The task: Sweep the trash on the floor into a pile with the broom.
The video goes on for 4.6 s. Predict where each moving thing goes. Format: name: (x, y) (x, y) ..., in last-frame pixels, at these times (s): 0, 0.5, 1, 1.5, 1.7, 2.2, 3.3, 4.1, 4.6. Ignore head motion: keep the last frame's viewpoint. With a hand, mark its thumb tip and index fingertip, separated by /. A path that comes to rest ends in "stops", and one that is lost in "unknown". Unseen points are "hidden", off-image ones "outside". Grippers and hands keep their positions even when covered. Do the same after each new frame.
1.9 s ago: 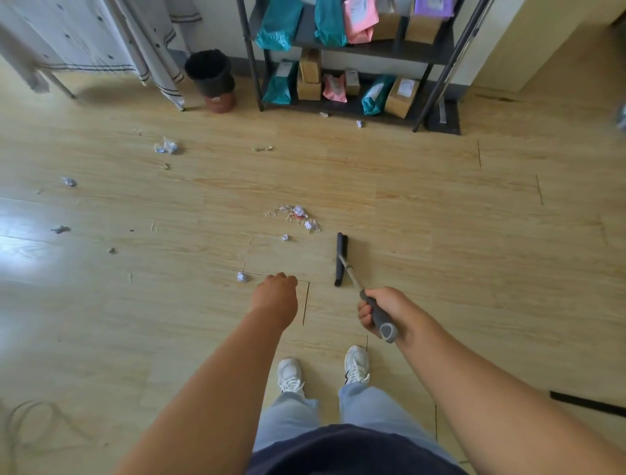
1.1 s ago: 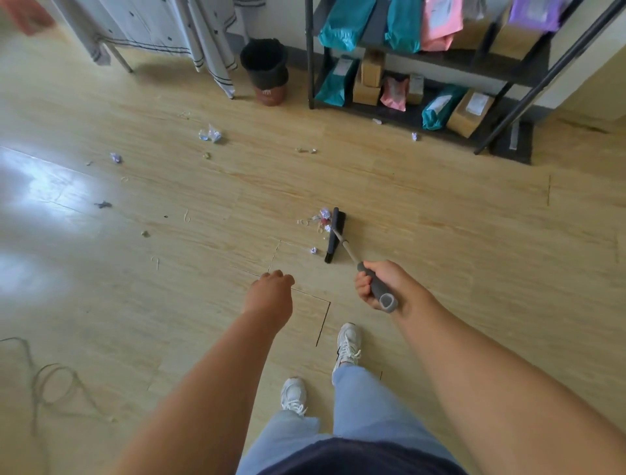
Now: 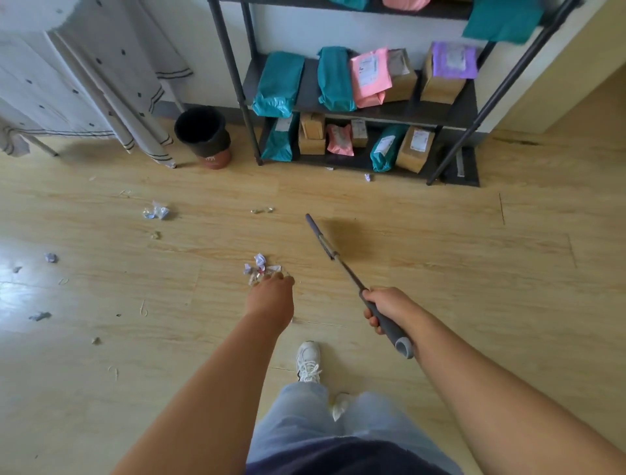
broom with grey handle: (354, 278) (406, 240) (415, 210) (434, 205) (421, 216) (398, 236) (401, 246) (356, 226) (369, 249)
crumpled white paper scrap: (331, 168) (331, 168) (331, 168) (331, 168) (331, 168) (331, 168) (331, 168) (314, 169) (296, 184)
left hand: (281, 288)/(290, 276) (305, 245)/(312, 240) (351, 212)/(356, 203) (364, 204)/(367, 197) (357, 213)/(362, 203) (344, 236)/(349, 226) (350, 246)/(352, 237) (326, 245)/(331, 239) (325, 251)/(328, 244)
right hand: (365, 293)/(361, 296) (411, 254)/(410, 263) (423, 221)/(416, 220) (440, 219)/(436, 218) (425, 229)/(420, 229) (397, 252)/(403, 244) (406, 267)/(407, 254) (361, 240)/(362, 229) (378, 266)/(377, 254)

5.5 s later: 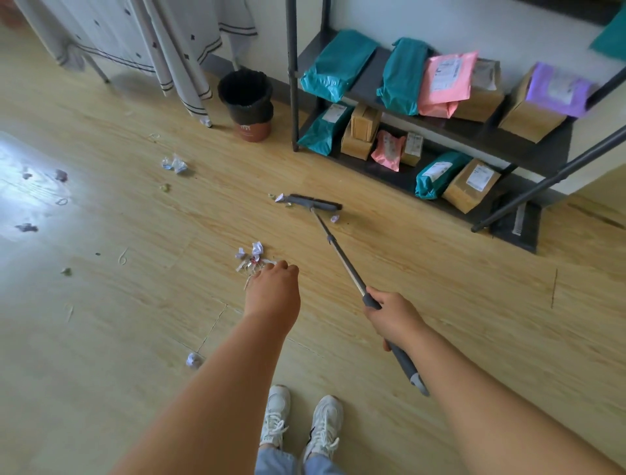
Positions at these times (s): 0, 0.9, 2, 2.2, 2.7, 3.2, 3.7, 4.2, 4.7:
broom with grey handle: (356, 278) (318, 265) (201, 247) (206, 258) (262, 359) (168, 364) outside outside outside
clump of paper scraps and string: (254, 260) (254, 260) (254, 260) (254, 260) (254, 260) (94, 320) (202, 260) stops
small crumpled paper ball: hidden hidden (261, 325) (261, 325) (261, 325) (261, 325) (261, 325) outside (203, 285)
crumpled white paper scrap: (280, 198) hidden (30, 148) (223, 198) stops
left hand: (282, 281)/(293, 266) (237, 293)/(254, 272) (88, 268)/(122, 252) (72, 277)/(108, 259) (72, 395)/(106, 358) outside/(66, 433) outside outside outside
right hand: (368, 305)/(368, 283) (333, 288)/(333, 275) (208, 269)/(222, 252) (213, 285)/(228, 261) (260, 394)/(262, 393) (189, 378)/(175, 403) outside outside outside

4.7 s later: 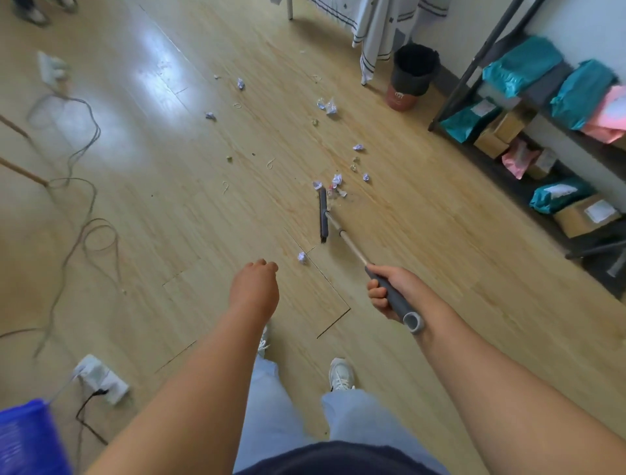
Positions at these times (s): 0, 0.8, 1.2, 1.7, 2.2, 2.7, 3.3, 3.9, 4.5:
broom with grey handle: (358, 254) (391, 292) (375, 269) (319, 232) (247, 167) (199, 129) (236, 75) (153, 37) (154, 1)
crumpled white paper ball: (302, 258) (344, 270) (340, 199) (340, 199) (340, 199) (340, 199) (340, 199) hidden hidden
twisted paper scrap: (210, 117) (210, 117) (210, 117) (210, 117) (210, 117) (210, 117) (210, 117) (210, 117) (204, 73)
left hand: (264, 274)/(273, 261) (300, 336)/(303, 321) (289, 325)/(293, 307) (244, 270)/(247, 258) (161, 201)/(170, 193) (140, 163)/(149, 156) (153, 115)/(163, 112) (78, 71)/(91, 70) (91, 22)/(101, 23)
right hand: (364, 269)/(371, 280) (406, 306)/(403, 304) (393, 286)/(385, 280) (332, 244)/(333, 247) (257, 182)/(259, 182) (209, 137)/(211, 134) (248, 81)/(248, 78) (164, 52)/(161, 47) (163, 11)/(163, 5)

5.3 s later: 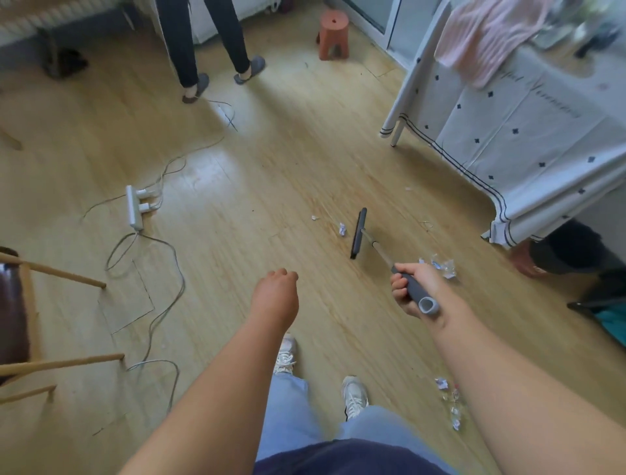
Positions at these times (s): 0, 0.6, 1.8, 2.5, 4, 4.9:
broom with grey handle: (385, 258) (319, 216) (430, 166) (446, 180) (476, 201) (527, 255)
crumpled white paper ball: (342, 229) (342, 229) hidden (449, 172) hidden hidden
twisted paper scrap: (422, 261) (396, 226) hidden hidden hidden hidden
left hand: (286, 283)/(292, 272) (257, 232)/(267, 226) (372, 168)/(380, 169) (392, 146)/(402, 153) (435, 177)/(443, 183) (472, 179)/(477, 190)
right hand: (392, 270)/(398, 275) (323, 226)/(326, 229) (431, 176)/(433, 178) (443, 193)/(442, 191) (471, 212)/(470, 213) (525, 271)/(525, 266)

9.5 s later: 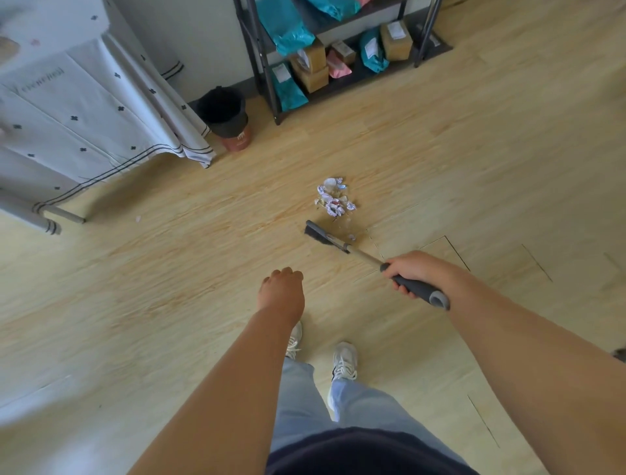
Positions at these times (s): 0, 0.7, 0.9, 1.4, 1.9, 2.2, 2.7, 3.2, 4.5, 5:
broom with grey handle: (370, 259) (382, 258) (394, 260) (337, 233) (311, 209) (310, 216) (356, 201) (382, 186) (386, 204) (411, 211)
clump of paper scraps and string: (334, 202) (334, 202) (334, 202) (305, 178) (279, 161) (279, 161) (321, 172) (325, 181) stops
left hand: (288, 280)/(298, 274) (290, 269)/(300, 260) (291, 267)/(302, 259) (249, 248)/(262, 245) (228, 215)/(244, 212) (245, 213)/(260, 209) (271, 222)/(282, 218) (301, 202)/(311, 196) (285, 202)/(300, 197) (310, 200)/(322, 195)
right hand: (384, 275)/(381, 273) (393, 283)/(387, 281) (401, 281)/(400, 286) (342, 247)/(341, 250) (310, 229)/(308, 225) (320, 231)/(317, 228) (372, 217)/(366, 211) (403, 209)/(391, 194) (403, 234)/(395, 230) (423, 238)/(416, 239)

